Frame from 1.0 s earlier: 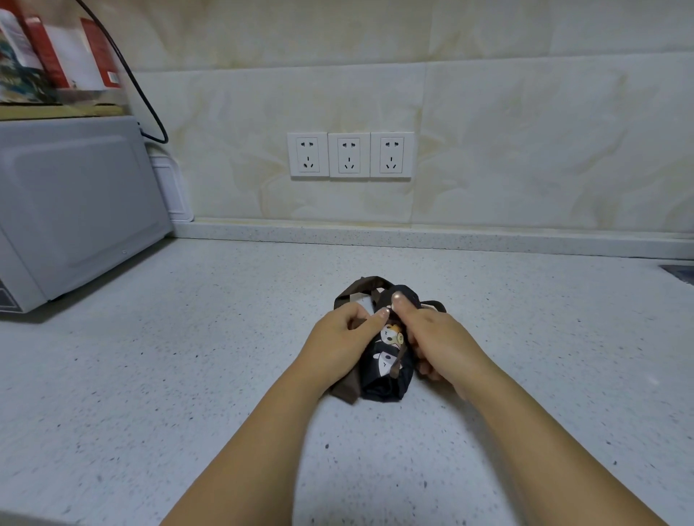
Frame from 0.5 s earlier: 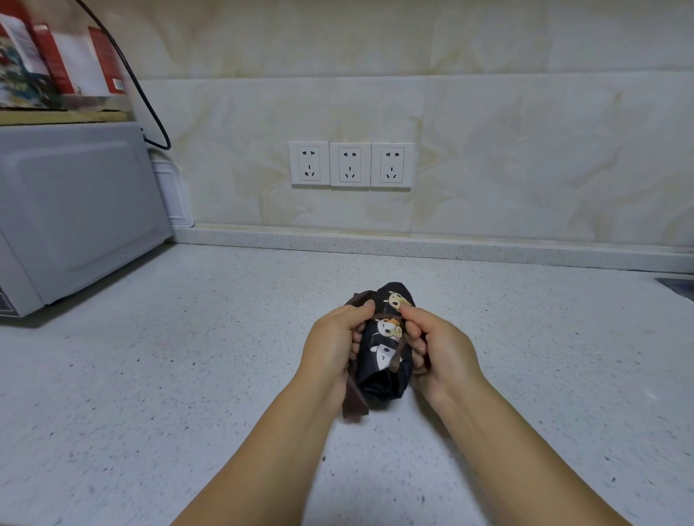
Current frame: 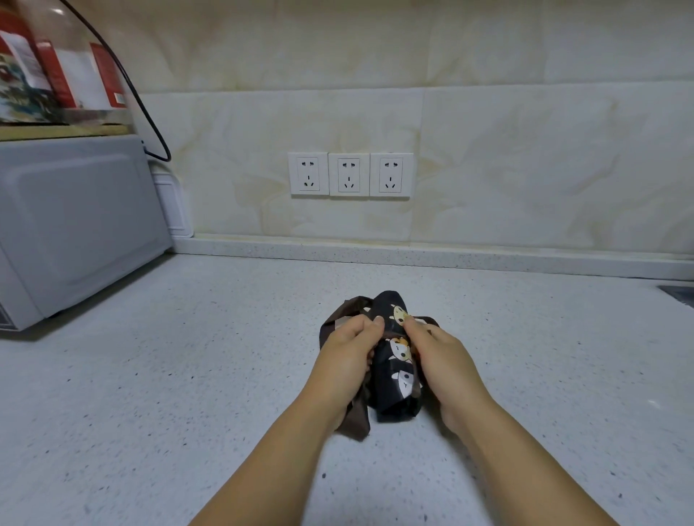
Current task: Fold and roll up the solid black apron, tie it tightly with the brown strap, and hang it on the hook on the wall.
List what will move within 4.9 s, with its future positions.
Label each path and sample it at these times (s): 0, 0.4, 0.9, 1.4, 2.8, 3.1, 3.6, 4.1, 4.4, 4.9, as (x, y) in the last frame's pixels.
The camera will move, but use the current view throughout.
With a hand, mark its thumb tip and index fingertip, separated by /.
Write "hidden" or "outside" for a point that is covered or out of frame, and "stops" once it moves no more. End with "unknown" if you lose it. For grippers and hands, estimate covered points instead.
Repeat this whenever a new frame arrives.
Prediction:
rolled black apron with brown straps: (394, 356) (397, 342) (431, 318) (440, 329) (53, 68) outside hidden hidden hidden hidden
left hand: (383, 320)/(380, 343) (350, 333)/(317, 269) (323, 320)/(319, 315) (325, 302)/(326, 303) (41, 10)/(46, 33) outside unknown
right hand: (403, 313)/(401, 344) (390, 352)/(400, 313) (442, 315)/(432, 280) (442, 315)/(450, 290) outside outside unknown

